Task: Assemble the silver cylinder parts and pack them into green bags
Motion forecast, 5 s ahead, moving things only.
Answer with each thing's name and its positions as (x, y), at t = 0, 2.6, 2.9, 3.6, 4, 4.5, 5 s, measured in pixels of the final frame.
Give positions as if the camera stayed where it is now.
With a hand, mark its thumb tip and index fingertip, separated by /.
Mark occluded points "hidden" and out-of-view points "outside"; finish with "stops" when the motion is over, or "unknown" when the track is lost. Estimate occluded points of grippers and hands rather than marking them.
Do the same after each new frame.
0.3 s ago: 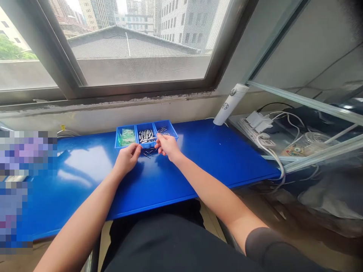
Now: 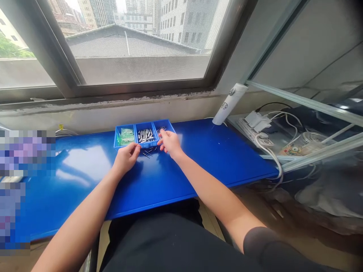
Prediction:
left hand: (140, 148)/(140, 150) (144, 157)/(146, 156) (144, 157)/(145, 157) (140, 150)/(139, 149) (138, 147)/(138, 146) stops
right hand: (159, 129)/(159, 137) (137, 143)/(133, 145) (146, 150)/(146, 153) (141, 152)/(141, 154) (142, 145)/(143, 148) (143, 142)/(143, 148) (143, 142)/(144, 148)

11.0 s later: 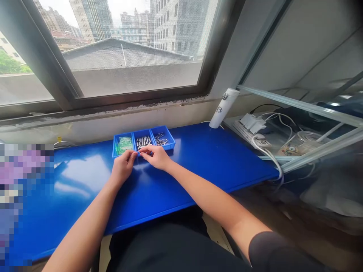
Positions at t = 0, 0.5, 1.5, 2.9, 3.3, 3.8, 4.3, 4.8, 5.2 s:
small dark metal pin: (138, 153) (139, 153) (138, 153) (139, 152) (141, 148) (154, 139) (156, 136) hidden hidden
right hand: (141, 155)/(138, 154) (141, 154)/(139, 153) (140, 155)/(138, 155) (138, 151)/(144, 158) (140, 148)/(146, 157) (152, 136)/(155, 145) (156, 136)/(157, 142) (158, 136)/(159, 140) (146, 152)/(147, 155)

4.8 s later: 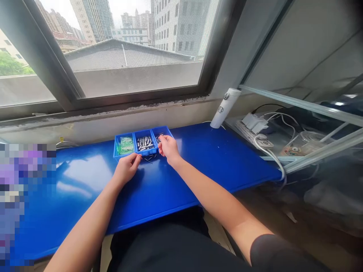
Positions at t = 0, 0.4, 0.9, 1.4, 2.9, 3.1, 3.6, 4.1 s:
small dark metal pin: hidden hidden hidden (146, 159) (142, 152) stops
left hand: (140, 156)/(141, 161) (141, 157)/(141, 161) (141, 157)/(141, 161) (141, 157)/(142, 161) (142, 158)/(142, 158) (141, 157)/(140, 156) (136, 154)/(137, 154) (136, 153)/(136, 153)
right hand: (159, 136)/(160, 139) (147, 151)/(148, 154) (145, 163)/(145, 162) (147, 161)/(147, 161) (142, 151)/(140, 151) stops

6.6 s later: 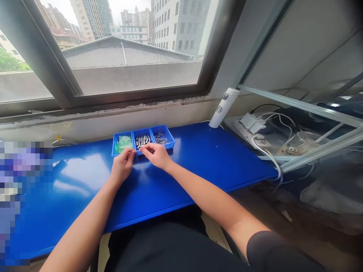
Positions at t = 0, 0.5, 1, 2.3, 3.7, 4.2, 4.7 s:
right hand: (140, 150)/(141, 153) (141, 149)/(141, 152) (140, 151)/(140, 150) (141, 152)/(138, 151) (158, 129)/(157, 137) (152, 157)/(148, 156) (145, 159)/(141, 159)

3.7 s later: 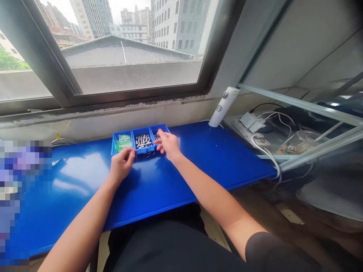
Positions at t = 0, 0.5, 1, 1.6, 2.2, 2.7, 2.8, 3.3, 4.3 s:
small dark metal pin: hidden hidden (140, 156) (141, 151) stops
right hand: (158, 128)/(157, 136) (152, 156)/(147, 155) (144, 158)/(141, 158) (141, 150)/(143, 148) (140, 152)/(140, 152) stops

